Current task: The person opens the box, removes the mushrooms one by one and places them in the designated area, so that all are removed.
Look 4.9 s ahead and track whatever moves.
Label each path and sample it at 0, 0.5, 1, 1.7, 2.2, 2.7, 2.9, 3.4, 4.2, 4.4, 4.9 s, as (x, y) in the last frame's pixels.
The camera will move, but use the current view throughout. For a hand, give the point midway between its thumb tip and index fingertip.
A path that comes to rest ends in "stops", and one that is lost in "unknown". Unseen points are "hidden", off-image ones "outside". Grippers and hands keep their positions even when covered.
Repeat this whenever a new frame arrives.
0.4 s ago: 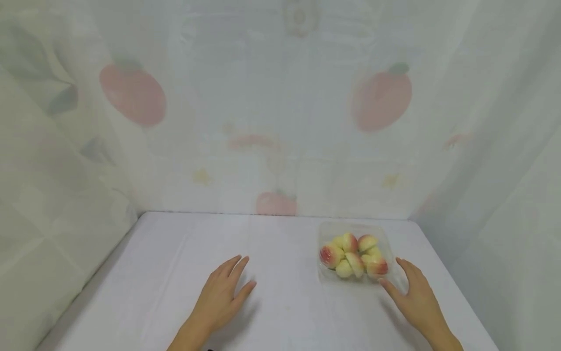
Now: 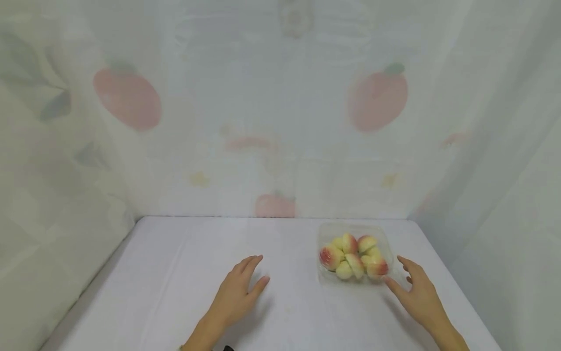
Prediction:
clear plastic clamshell box: (354, 254) (354, 254) (354, 254) (354, 254) (354, 254) (353, 255) (353, 255) (350, 255) (339, 255) (337, 255) (328, 255)
yellow mushroom with red-tipped cap: (351, 267) (351, 267) (351, 267) (351, 267) (351, 267) (350, 267) (350, 267) (348, 268) (338, 267) (335, 268) (325, 269)
left hand: (259, 269) (274, 263) (286, 258) (303, 252) (314, 252) (319, 254) (320, 254) (318, 254) (307, 255) (305, 255) (294, 256)
right hand: (387, 269) (388, 265) (386, 262) (382, 261) (381, 261) (380, 260) (380, 260) (377, 260) (366, 260) (363, 260) (352, 260)

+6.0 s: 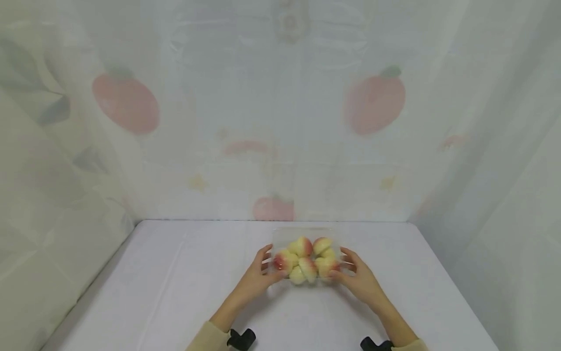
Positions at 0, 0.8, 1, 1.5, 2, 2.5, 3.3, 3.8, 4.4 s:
clear plastic clamshell box: (307, 258) (294, 259) stops
yellow mushroom with red-tipped cap: (304, 272) (291, 273) stops
left hand: (273, 259) (258, 260) stops
right hand: (331, 261) (318, 262) (315, 262) (314, 261) (316, 260) (326, 260) (323, 267) stops

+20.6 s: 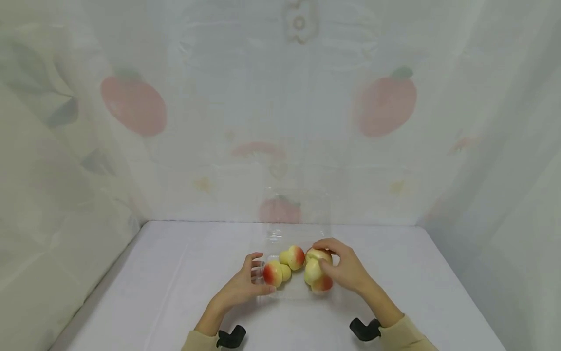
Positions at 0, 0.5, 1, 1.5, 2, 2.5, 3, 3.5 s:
yellow mushroom with red-tipped cap: (316, 263) (330, 258) (342, 252) (349, 249) (350, 251) stops
right hand: (312, 256) (325, 252) (337, 245) (343, 244) stops

